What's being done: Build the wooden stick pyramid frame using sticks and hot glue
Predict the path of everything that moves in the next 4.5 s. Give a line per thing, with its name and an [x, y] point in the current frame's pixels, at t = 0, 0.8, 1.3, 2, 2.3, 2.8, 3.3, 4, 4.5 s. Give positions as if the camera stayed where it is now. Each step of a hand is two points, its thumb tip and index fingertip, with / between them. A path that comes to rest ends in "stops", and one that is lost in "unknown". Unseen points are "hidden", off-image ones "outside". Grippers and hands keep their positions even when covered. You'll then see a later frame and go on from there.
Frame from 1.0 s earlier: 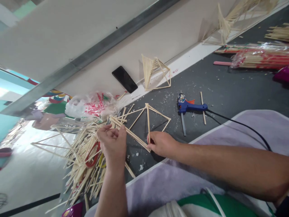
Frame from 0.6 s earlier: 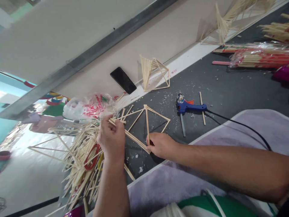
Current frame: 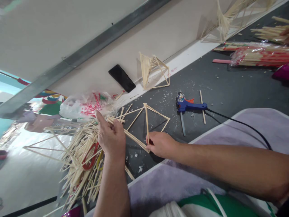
left hand: [117, 123]/[96, 111] [123, 126]/[98, 115] unknown

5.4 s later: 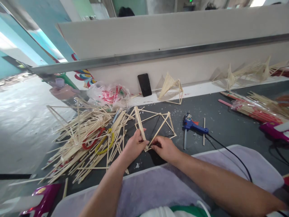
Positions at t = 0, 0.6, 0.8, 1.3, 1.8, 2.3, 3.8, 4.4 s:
wooden stick pyramid frame: [154, 127] [152, 127] [152, 126] [156, 131] [157, 131] [159, 130] [149, 125] [149, 126]
left hand: [149, 142]/[147, 131] [142, 140]/[142, 127] [141, 139]/[140, 124] [140, 140]/[142, 129] [142, 129]/[138, 121] [145, 117]/[142, 121] [148, 141]/[148, 138] [123, 139]/[118, 142]
right hand: [153, 147]/[150, 146] [171, 123]/[170, 126] [168, 126]/[166, 130] [167, 134]/[169, 139] [172, 128]/[167, 119] [169, 129]/[163, 120] [178, 122]/[175, 126] [161, 141]/[164, 144]

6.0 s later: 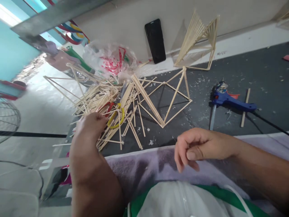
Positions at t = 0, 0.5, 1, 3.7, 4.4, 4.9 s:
right hand: [188, 158]/[187, 165] [172, 149]/[172, 149] [172, 147]/[171, 148] [170, 149]/[171, 149] stops

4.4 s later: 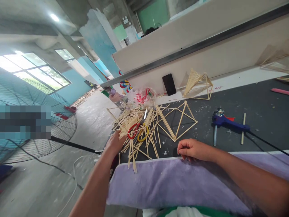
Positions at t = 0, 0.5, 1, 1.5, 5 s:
left hand: [127, 136]/[123, 133] [128, 127]/[127, 129] [120, 121]/[121, 123] unknown

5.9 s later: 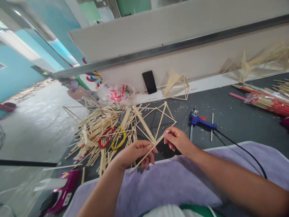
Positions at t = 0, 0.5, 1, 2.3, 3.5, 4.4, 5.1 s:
single wooden stick: [150, 151] [151, 157] [149, 163] [146, 154] [125, 142] [129, 141] [131, 139]
left hand: [154, 148]/[156, 154] [154, 157]/[155, 162] [154, 164]/[153, 167] [150, 152]/[151, 158] [124, 135]/[127, 136] [133, 140]/[134, 143] [134, 139]/[135, 144]
right hand: [164, 134]/[166, 136] [164, 137]/[165, 144] [163, 141]/[167, 150] [161, 146]/[166, 154] [145, 162]/[150, 160] [141, 152]/[144, 150] [140, 153]/[140, 151]

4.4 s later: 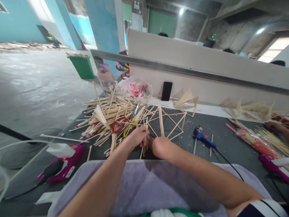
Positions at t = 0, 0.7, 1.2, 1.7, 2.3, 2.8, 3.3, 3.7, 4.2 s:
single wooden stick: [147, 133] [146, 132] [145, 138] [145, 136] [150, 133] [157, 134] [165, 123] [165, 122] [162, 123]
left hand: [151, 133]/[150, 135] [149, 133]/[148, 137] [148, 134]/[148, 138] [148, 134]/[147, 138] [151, 127]/[153, 120] [160, 134]/[159, 135] [170, 122]/[164, 118] [169, 125]/[165, 126] [169, 125]/[165, 128]
right hand: [152, 146]/[152, 146] [152, 147]/[150, 145] [155, 97]/[154, 97] unknown

